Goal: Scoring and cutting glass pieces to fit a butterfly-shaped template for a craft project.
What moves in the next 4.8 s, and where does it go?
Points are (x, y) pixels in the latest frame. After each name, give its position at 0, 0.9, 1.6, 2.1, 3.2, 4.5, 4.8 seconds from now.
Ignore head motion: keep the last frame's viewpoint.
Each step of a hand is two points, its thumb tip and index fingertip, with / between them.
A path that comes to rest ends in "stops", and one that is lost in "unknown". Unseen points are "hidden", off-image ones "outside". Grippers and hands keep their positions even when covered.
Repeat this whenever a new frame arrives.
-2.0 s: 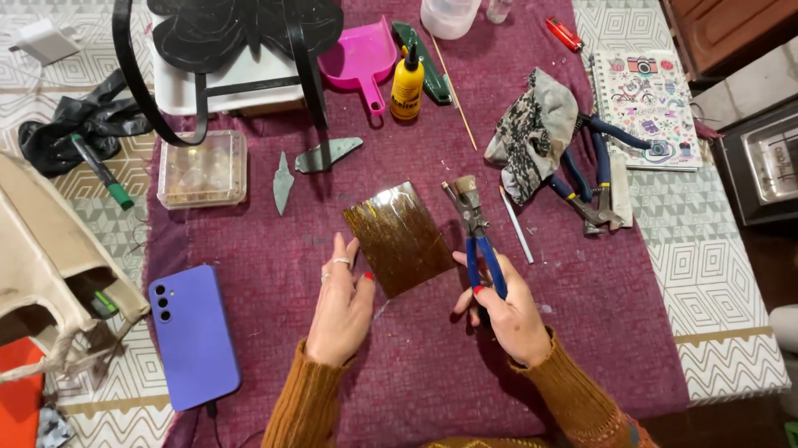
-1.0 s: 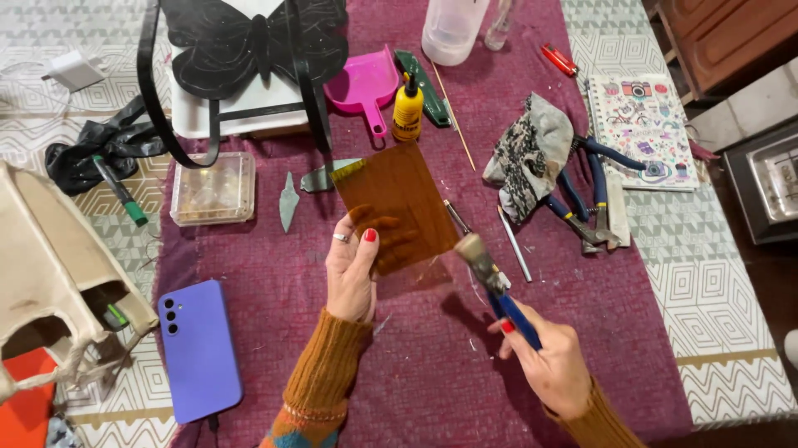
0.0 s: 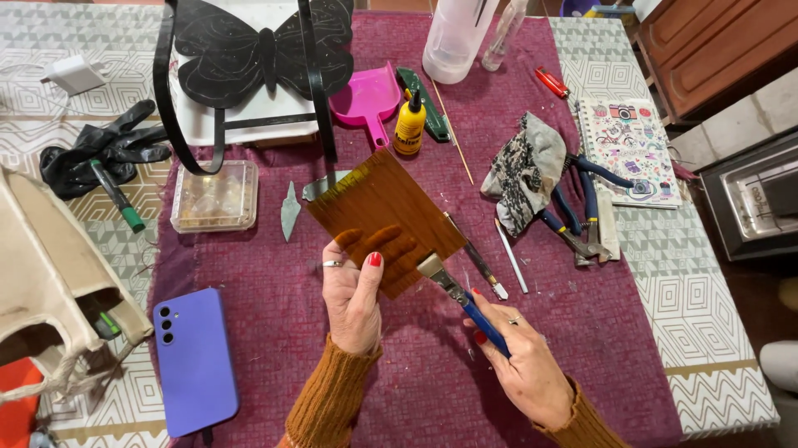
amber glass piece: (388, 221) (394, 226) (394, 228) (406, 236) stops
amber glass strip: hidden hidden hidden (345, 252) outside hidden hidden
blue-handled running pliers: (463, 302) (459, 295) (457, 297) (444, 310) (446, 285) (512, 257) (519, 249)
left hand: (374, 256)/(359, 231) (382, 257)/(367, 235) (382, 257)/(368, 232) (350, 259)/(339, 239) outside (428, 287)/(366, 204) (422, 288)/(364, 201)
right hand: (480, 339)/(474, 290) (473, 331)/(475, 297) (482, 347)/(473, 330) (480, 365)/(449, 311) (474, 323)/(442, 291) (503, 285)/(512, 249) (506, 270)/(517, 246)

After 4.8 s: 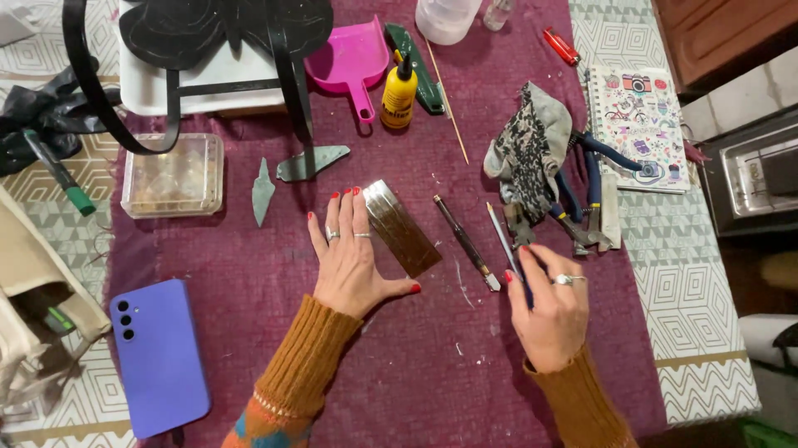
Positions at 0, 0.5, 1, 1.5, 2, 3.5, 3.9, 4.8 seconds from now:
amber glass piece: (401, 229) (401, 229) (412, 254) stops
pen-style glass cutter: (466, 243) (473, 226) (508, 220) (475, 183) (466, 195) (458, 198) stops
left hand: (416, 290)/(352, 192) (416, 284)/(349, 191) (403, 312)/(373, 197) (408, 314)/(374, 196) (378, 232)/(375, 195) (371, 239)/(352, 183) stops
right hand: (511, 274)/(525, 249) (480, 259)/(485, 235) (481, 212)/(480, 202) (470, 156)/(457, 182) (447, 178)/(454, 183) (459, 163)/(455, 202) (449, 164)/(453, 201) (447, 164)/(451, 200)

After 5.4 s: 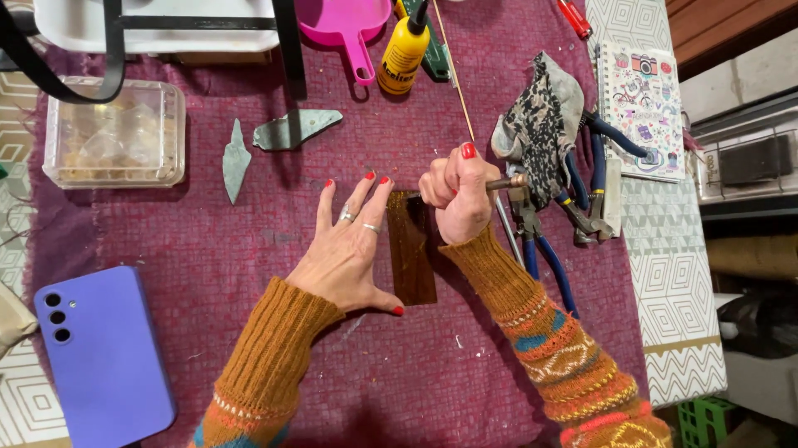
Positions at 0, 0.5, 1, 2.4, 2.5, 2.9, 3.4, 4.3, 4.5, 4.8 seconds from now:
pen-style glass cutter: (468, 188) (469, 192) (472, 196) (475, 237) (476, 239) (470, 260) (474, 278) (470, 311) (472, 324) (473, 335)
left hand: (402, 316)/(382, 178) (407, 315)/(383, 178) (413, 314)/(383, 181) (420, 314)/(379, 191) (419, 316)/(378, 192) (414, 311)/(378, 195) (414, 315)/(379, 196) stops
right hand: (473, 148)/(465, 190) (476, 151)/(465, 194) (480, 158)/(467, 197) (487, 192)/(467, 226) (489, 195)/(468, 227) (482, 208)/(463, 244) (486, 228)/(466, 262) (483, 264)/(458, 290) (485, 276)/(459, 302) (486, 288)/(459, 313)

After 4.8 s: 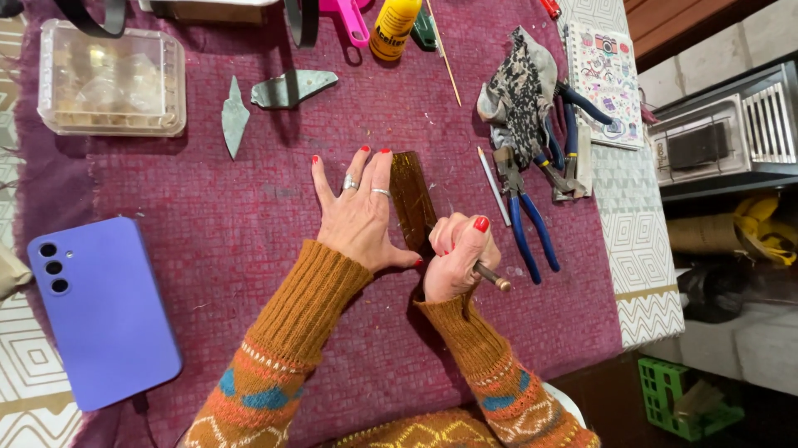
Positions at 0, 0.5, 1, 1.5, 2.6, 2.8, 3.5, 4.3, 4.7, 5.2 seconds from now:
amber glass piece: (413, 203) (413, 203) (413, 203) (413, 203) (404, 197) (400, 205) (394, 204) (396, 177) stops
pen-style glass cutter: (473, 264) (475, 278) (471, 294) (472, 302) (556, 256) (551, 258) (553, 249) (454, 110) (444, 110) (437, 108)
left hand: (415, 263)/(379, 151) (415, 265)/(380, 151) (417, 267)/(379, 150) (416, 261)/(378, 149) (417, 316)/(433, 237) (392, 254)/(419, 134) (373, 260)/(404, 137) (403, 235)/(347, 121) stops
right hand: (484, 219)/(458, 248) (486, 235)/(458, 262) (484, 249)/(455, 273) (478, 261)/(456, 286) (577, 218)/(558, 255) (570, 218)/(552, 255) (571, 211)/(553, 249) (447, 67)/(442, 111) (434, 68)/(433, 112) (425, 68)/(428, 110)

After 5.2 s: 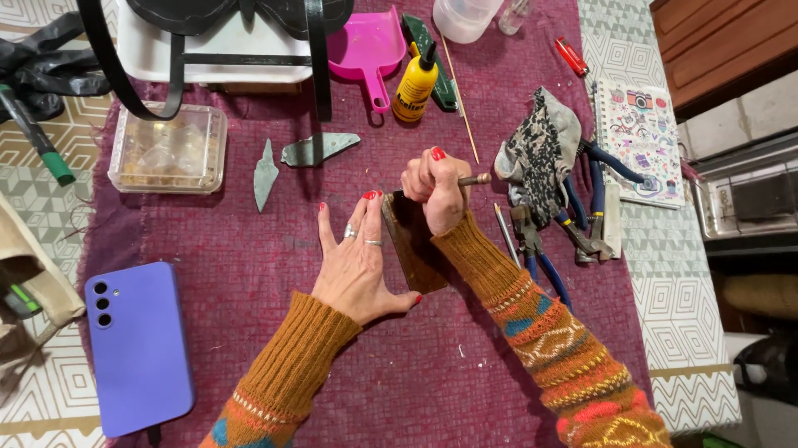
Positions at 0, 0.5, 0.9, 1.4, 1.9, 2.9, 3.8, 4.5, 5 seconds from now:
pen-style glass cutter: (446, 185) (440, 194) (434, 205) (446, 233) (425, 256) (432, 308) (444, 324) (435, 340) (435, 350)
left hand: (418, 300)/(367, 194) (417, 302)/(365, 195) (418, 303)/(365, 195) (417, 302)/(364, 196) (416, 304)/(364, 198) (416, 307)/(365, 200) (417, 310)/(369, 198) (423, 314)/(362, 216) (429, 315)/(359, 229)
right hand: (435, 151)/(439, 187) (436, 157)/(440, 192) (443, 160)/(443, 195) (458, 177)/(454, 213) (461, 190)/(454, 226) (481, 225)/(472, 262) (487, 247)/(479, 282) (489, 264)/(476, 297) (493, 279)/(476, 312)

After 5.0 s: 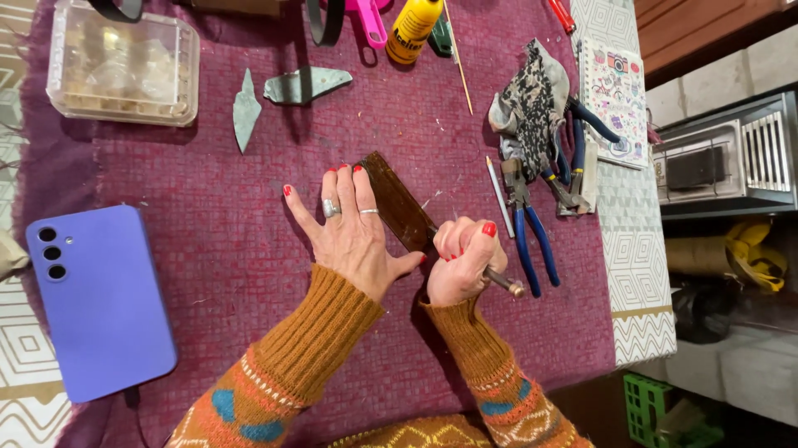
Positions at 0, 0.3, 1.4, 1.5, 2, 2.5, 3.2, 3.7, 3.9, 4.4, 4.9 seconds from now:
amber glass piece: (398, 203) (398, 203) (398, 203) (398, 203) (398, 203) (406, 129) (431, 108) (458, 98) (473, 99) (477, 112) (487, 114)
blue-handled running pliers: (522, 212) (522, 212) (522, 212) (522, 212) (516, 211) (507, 222) (475, 201) (470, 222) (464, 222) stops
pen-style glass cutter: (480, 266) (475, 268) (579, 178) (568, 170) stops
left hand: (420, 259)/(352, 167) (420, 258)/(351, 167) (381, 231)/(327, 126) (370, 225)/(321, 127) (353, 170)/(319, 138) (383, 155)/(340, 111) (363, 133)/(355, 116) (376, 151)/(354, 127) (379, 147)/(359, 122) (396, 153)/(381, 128) (404, 160)/(393, 133)
right hand: (492, 221)/(471, 255) (492, 225)/(469, 259) (475, 202)/(496, 176) (497, 224)/(521, 202) (528, 263)/(542, 256) (532, 273)/(521, 293) (491, 262)/(470, 249) (493, 279)/(475, 262) (485, 278)/(469, 255) (486, 277)/(469, 253) (484, 274)/(467, 249)

